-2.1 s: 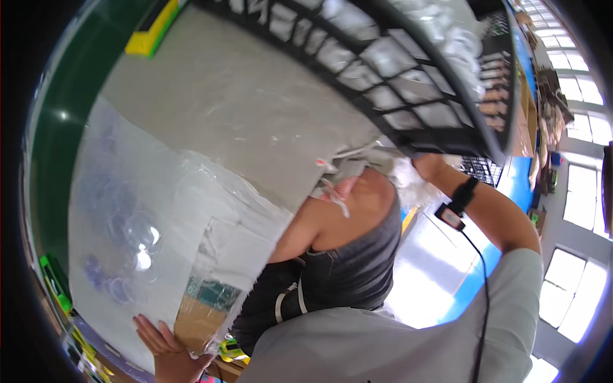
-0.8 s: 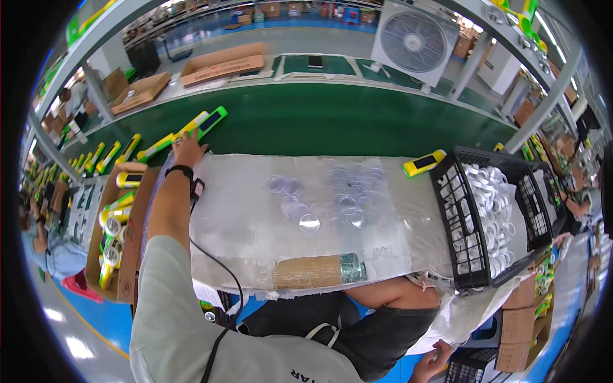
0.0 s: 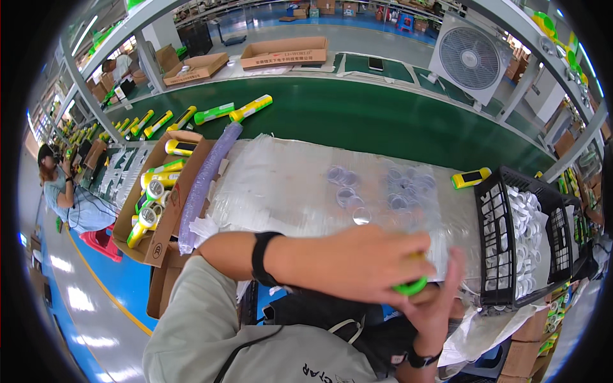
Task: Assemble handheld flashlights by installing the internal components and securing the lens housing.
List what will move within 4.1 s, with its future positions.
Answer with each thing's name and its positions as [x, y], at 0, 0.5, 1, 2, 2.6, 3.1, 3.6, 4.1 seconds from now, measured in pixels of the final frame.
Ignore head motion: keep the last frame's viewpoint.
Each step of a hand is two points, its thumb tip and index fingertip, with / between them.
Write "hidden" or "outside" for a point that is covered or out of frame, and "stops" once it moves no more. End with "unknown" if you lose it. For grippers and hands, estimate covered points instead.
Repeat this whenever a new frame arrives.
green and yellow flashlight: [410, 281] [426, 269] [423, 264] [419, 255] [421, 252] [417, 253] [415, 261] [417, 260]
clear round lens: hidden hidden hidden hidden [439, 275] [421, 262] [424, 268] [425, 268]
left hand: [388, 298]/[426, 272] [424, 260]/[443, 241] [413, 284]/[424, 276] [419, 274]/[434, 256] [419, 279]/[430, 248] [413, 289]/[432, 250] [417, 289]/[437, 257] [417, 288]/[436, 256]
right hand: [404, 290]/[439, 257] [390, 279]/[417, 254] [386, 296]/[391, 272] [447, 210]/[451, 211] [433, 285]/[438, 280] [424, 282]/[423, 276] [434, 284]/[424, 257] [455, 283]/[451, 250]

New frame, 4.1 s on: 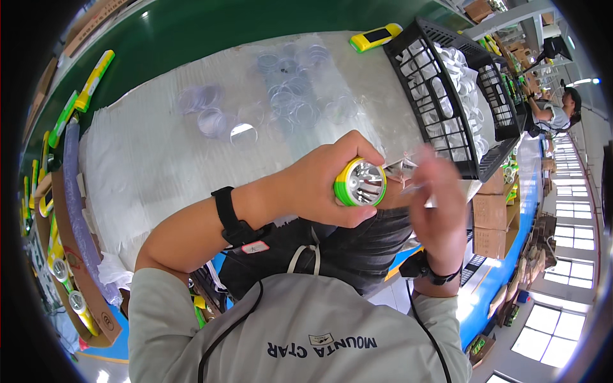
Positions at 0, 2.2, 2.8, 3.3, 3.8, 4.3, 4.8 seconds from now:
green and yellow flashlight: [352, 184] [344, 176] [354, 179] [362, 182] [371, 176] [374, 180] [382, 173]
white plastic bezel ring: hidden [373, 123] [374, 182] [376, 180] [384, 173] [387, 178] [386, 172]
clear round lens: [366, 183] [355, 176] [379, 178] [386, 178] [395, 170] [398, 174] hidden
left hand: [366, 214]/[376, 162] [356, 206]/[363, 155] [372, 214]/[371, 111] [376, 212]/[366, 102] [383, 213]/[381, 105] [381, 211]/[382, 105] [388, 198]/[387, 169]
right hand: [415, 190]/[402, 155] [374, 138]/[372, 101] [383, 210]/[375, 121] [376, 206]/[369, 147] [383, 206]/[382, 147] [371, 204]/[388, 154] [363, 196]/[381, 149]

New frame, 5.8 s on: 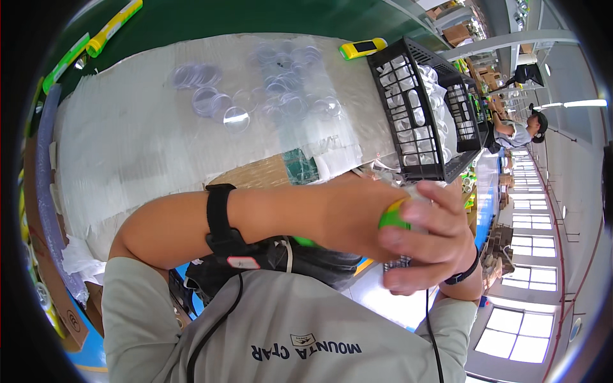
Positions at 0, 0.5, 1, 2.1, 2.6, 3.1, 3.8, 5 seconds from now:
green and yellow flashlight: [393, 218] [391, 232] [386, 191] [429, 199] [441, 212] [444, 189] [245, 21] [245, 21]
green and yellow flashlight: [114, 27] [114, 27] [114, 27] [114, 27] [114, 27] [114, 27] [133, 13] [276, 167]
white plastic bezel ring: hidden hidden hidden [460, 196] [484, 204] [495, 195] outside outside
clear round lens: hidden hidden hidden hidden [417, 192] [375, 183] hidden hidden
left hand: [394, 245]/[416, 225] [392, 240]/[411, 220] [389, 228]/[401, 200] [387, 214]/[384, 166] [356, 249]/[373, 209] [336, 196]/[343, 162] [135, 18]/[120, 8] [306, 221]/[334, 213]
right hand: [382, 269]/[388, 215] [378, 272]/[373, 224] [373, 220]/[390, 155] [452, 190]/[496, 121] [455, 231]/[466, 141] [389, 218]/[451, 156] [327, 159]/[355, 132] [252, 188]/[264, 143]

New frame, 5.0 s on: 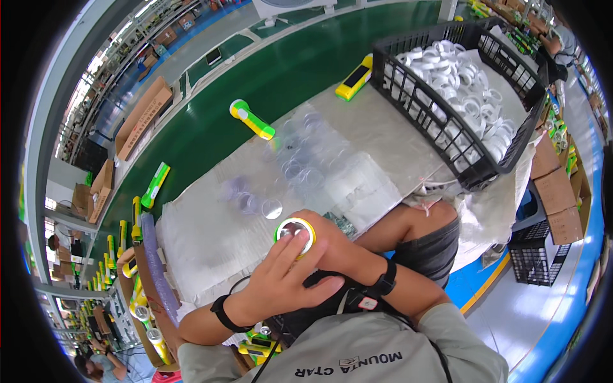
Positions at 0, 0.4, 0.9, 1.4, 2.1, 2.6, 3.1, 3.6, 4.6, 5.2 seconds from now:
green and yellow flashlight: [295, 237] [300, 240] [305, 234] [304, 234] [305, 229] [302, 236] [299, 236] [303, 228] [294, 233] [308, 235]
white plastic bezel ring: hidden hidden hidden hidden hidden hidden hidden hidden [307, 229] [322, 220]
clear round lens: hidden hidden hidden [381, 144] [306, 227] [291, 234] [295, 235] [302, 225] [321, 222] [333, 215]
left hand: [323, 275]/[329, 268] [312, 242]/[310, 221] [316, 253]/[317, 212] [300, 240]/[320, 208] [306, 260]/[311, 200] [304, 256]/[288, 213] [307, 259]/[292, 213] [314, 249]/[305, 201] [337, 251]/[293, 182] [326, 247]/[331, 220]
right hand: [288, 255]/[282, 223] [287, 253]/[280, 221] [351, 159]/[353, 142] [371, 147]/[376, 133] [314, 283]/[301, 228] [476, 98]/[473, 81] [489, 124]/[489, 105] [357, 189]/[349, 158] [338, 247]/[277, 182] [336, 245]/[309, 197]

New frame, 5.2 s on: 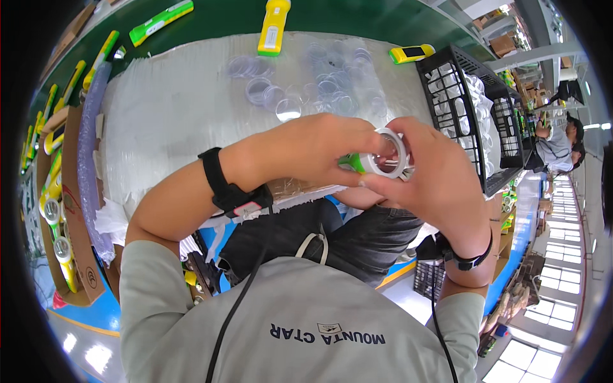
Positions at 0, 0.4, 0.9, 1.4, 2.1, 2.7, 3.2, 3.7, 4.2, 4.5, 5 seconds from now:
green and yellow flashlight: [355, 162] [374, 164] [374, 169] [380, 172] [398, 190] [403, 167] [395, 154] [405, 178] [388, 143] [290, 26] [308, 23]
green and yellow flashlight: [161, 22] [161, 22] [161, 22] [161, 22] [161, 22] [161, 22] [161, 22] [161, 22] [161, 22] [161, 22] [192, 11]
white plastic bezel ring: [387, 153] [403, 155] [407, 159] [411, 162] [420, 189] [427, 161] [436, 163] [444, 164] [424, 143] [305, 7] [332, 10]
clear round lens: [387, 154] [401, 154] [401, 159] [406, 161] hidden hidden hidden hidden hidden hidden hidden
left hand: [358, 182]/[385, 158] [374, 175]/[393, 146] [373, 183]/[393, 160] [372, 188]/[399, 162] [389, 212]/[400, 182] [386, 193]/[388, 169] [398, 194]/[380, 158] [384, 214]/[392, 181] [353, 160]/[363, 119] [287, 53]/[270, 33] [180, 19]/[174, 3]
right hand: [386, 184]/[389, 126] [390, 181]/[389, 120] [395, 177]/[396, 124] [379, 177]/[398, 132] [391, 229]/[381, 163] [415, 157]/[394, 100] [417, 119]/[424, 72] [447, 169]/[453, 82] [467, 143]/[460, 96] [381, 139]/[408, 118] [378, 146]/[399, 122]

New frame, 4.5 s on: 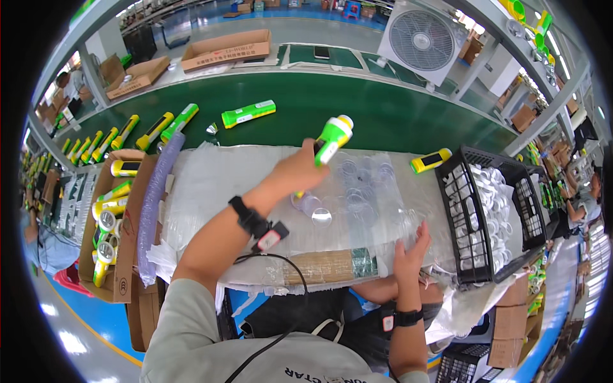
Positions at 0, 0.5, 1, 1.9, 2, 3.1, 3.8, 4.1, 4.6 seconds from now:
green and yellow flashlight: [329, 144] [349, 146] stops
green and yellow flashlight: [248, 113] [254, 109] [279, 118] [330, 294] [332, 294] hidden [370, 269] [360, 276] [367, 273]
white plastic bezel ring: [341, 125] [368, 132] stops
silver reflector cup: [212, 128] hidden hidden hidden hidden hidden [368, 251] [344, 259] [361, 258]
left hand: [325, 168]/[314, 147] [245, 114]/[240, 97] [263, 147]/[276, 117] [340, 301]/[356, 276] [341, 302]/[359, 279] [369, 307]/[369, 296] [241, 334]/[241, 322] [257, 320]/[259, 309] [259, 332]/[263, 317]
right hand: [400, 241]/[424, 222] [397, 248]/[416, 226] [399, 251]/[413, 231] [302, 295]/[311, 265] [303, 291]/[312, 263] [338, 281]/[346, 259] [340, 267]/[345, 260] [327, 278]/[343, 258] [332, 276]/[347, 254]

